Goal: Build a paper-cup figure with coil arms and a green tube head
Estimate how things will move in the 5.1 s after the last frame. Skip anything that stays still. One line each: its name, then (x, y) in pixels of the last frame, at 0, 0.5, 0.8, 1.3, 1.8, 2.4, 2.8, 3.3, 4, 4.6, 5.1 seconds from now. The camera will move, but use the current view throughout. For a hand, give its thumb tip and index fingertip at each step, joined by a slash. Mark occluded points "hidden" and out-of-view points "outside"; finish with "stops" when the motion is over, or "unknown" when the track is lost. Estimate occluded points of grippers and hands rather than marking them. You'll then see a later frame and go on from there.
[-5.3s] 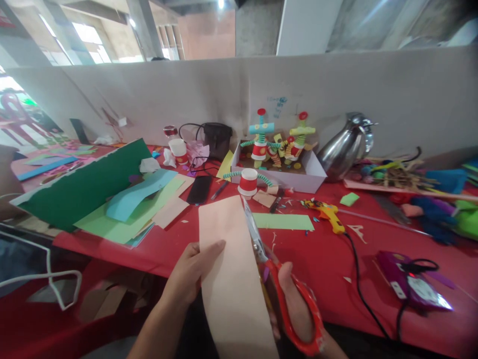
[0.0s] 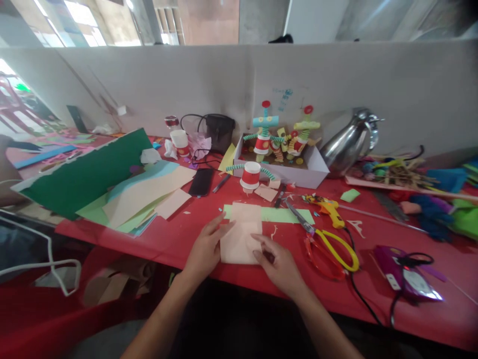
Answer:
wide peach paper strip: (241, 242) (247, 254) (247, 256) (246, 258) (245, 257) (245, 258) (249, 257) (248, 254) (246, 257) stops
curved peach paper offcut: (148, 192) (148, 192) (148, 192) (148, 192) (148, 192) (148, 192) (148, 192) (148, 192) (148, 192) (147, 193) (126, 208)
left hand: (217, 240)/(233, 224) (227, 242)/(242, 235) (222, 238)/(233, 228) (207, 229)/(213, 224) (119, 189)/outside (222, 243)/(230, 234) (226, 256)/(242, 243) (225, 253)/(232, 223) (137, 209)/(78, 202) (157, 209)/(157, 202) (161, 208)/(161, 204)
right hand: (256, 251)/(251, 236) (264, 255)/(254, 234) (263, 253)/(249, 249) (262, 254)/(248, 251) (263, 255)/(248, 252) (264, 255)/(249, 252) (266, 258)/(252, 247) (262, 260)/(251, 244) (264, 263)/(254, 256) stops

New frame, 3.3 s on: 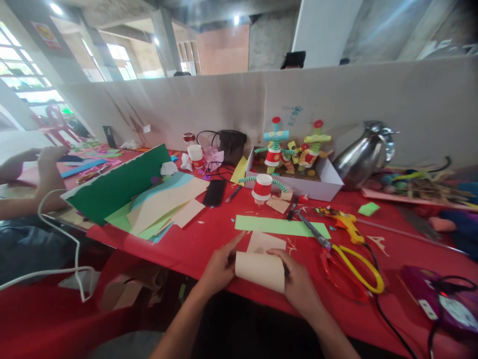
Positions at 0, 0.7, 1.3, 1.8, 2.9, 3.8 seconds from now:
curved peach paper offcut: (166, 201) (166, 201) (168, 201) (150, 215) (163, 200) (163, 200)
left hand: (239, 263)/(246, 232) (162, 216)/(116, 208) (175, 216)/(174, 210) (178, 216)/(178, 212) (187, 215)/(189, 209) (237, 250)/(245, 243)
right hand: (276, 273)/(265, 255) (279, 276)/(268, 268) stops

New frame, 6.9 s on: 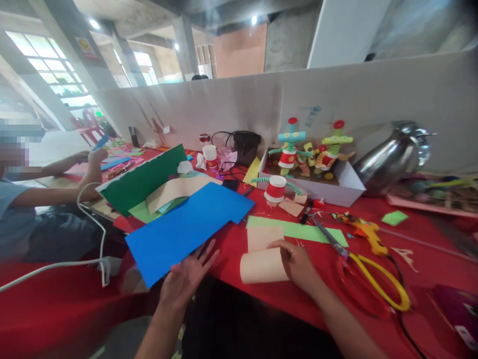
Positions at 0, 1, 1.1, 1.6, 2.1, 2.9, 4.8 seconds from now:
wide peach paper strip: (264, 260) (263, 265) (263, 264) (263, 265) (261, 265) (261, 264) (281, 224)
large blue paper sheet: (187, 227) (131, 211) (152, 204) (153, 208) (156, 214) stops
bright green paper sheet: hidden hidden hidden hidden hidden (208, 169) (181, 198)
left hand: (172, 254)/(195, 233) (161, 238)/(163, 239) (168, 227)/(167, 231) unknown
right hand: (279, 258)/(266, 252) (275, 260)/(264, 256) (275, 261)/(264, 256) (275, 258)/(263, 256) (276, 262)/(263, 256) (274, 259)/(263, 256) (293, 240)/(299, 221)

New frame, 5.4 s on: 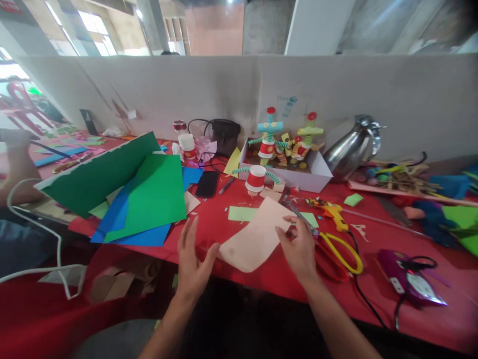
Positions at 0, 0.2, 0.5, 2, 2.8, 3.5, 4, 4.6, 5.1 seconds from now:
red and yellow scissors: (320, 239) (320, 239) (320, 239) (320, 239) (320, 239) (320, 239) (327, 239) (333, 242) (285, 239)
wide peach paper strip: (256, 237) (245, 266) (223, 252) (154, 205) (158, 197) stops
bright green paper sheet: (156, 195) (156, 195) (156, 195) (255, 265) (253, 256) (240, 272) (212, 255) (213, 250) (224, 259)
left hand: (214, 244)/(200, 220) (216, 249)/(206, 224) (195, 247)/(193, 224) (149, 188)/(139, 176) (202, 233)/(190, 209) (168, 247)/(162, 237) (202, 256)/(202, 242) (201, 256)/(197, 247) (209, 266)/(203, 258)
right hand: (280, 226)/(283, 219) (273, 228)/(270, 223) (223, 223)/(215, 218) (294, 232)/(281, 225) (295, 224)/(288, 215) (313, 248)/(302, 223) (321, 235)/(316, 220) (326, 259)/(327, 232) (281, 247)/(267, 230)

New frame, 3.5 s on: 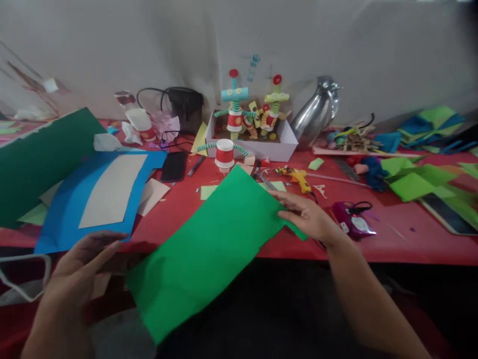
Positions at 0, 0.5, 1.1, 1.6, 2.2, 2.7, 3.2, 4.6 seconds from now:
red and yellow scissors: (270, 186) (287, 203) (293, 205) (244, 210) (243, 226) (280, 202) (278, 206) (278, 206)
bright green paper sheet: (209, 249) (182, 240) (183, 234) (195, 241) (182, 246) (172, 228) (172, 219) (187, 216)
left hand: (126, 243)/(119, 233) (170, 243)/(171, 229) (170, 243)/(167, 236) (180, 251)/(175, 244) (169, 264)/(163, 257) (143, 213)/(146, 208) (157, 216)/(159, 211) (185, 276)/(177, 248)
right hand: (277, 214)/(267, 192) (285, 200)/(281, 188) (289, 221)/(290, 197) (243, 218)/(233, 205) (233, 227)/(235, 218) (275, 214)/(269, 197) (218, 236)/(208, 238) (224, 229)/(219, 228)

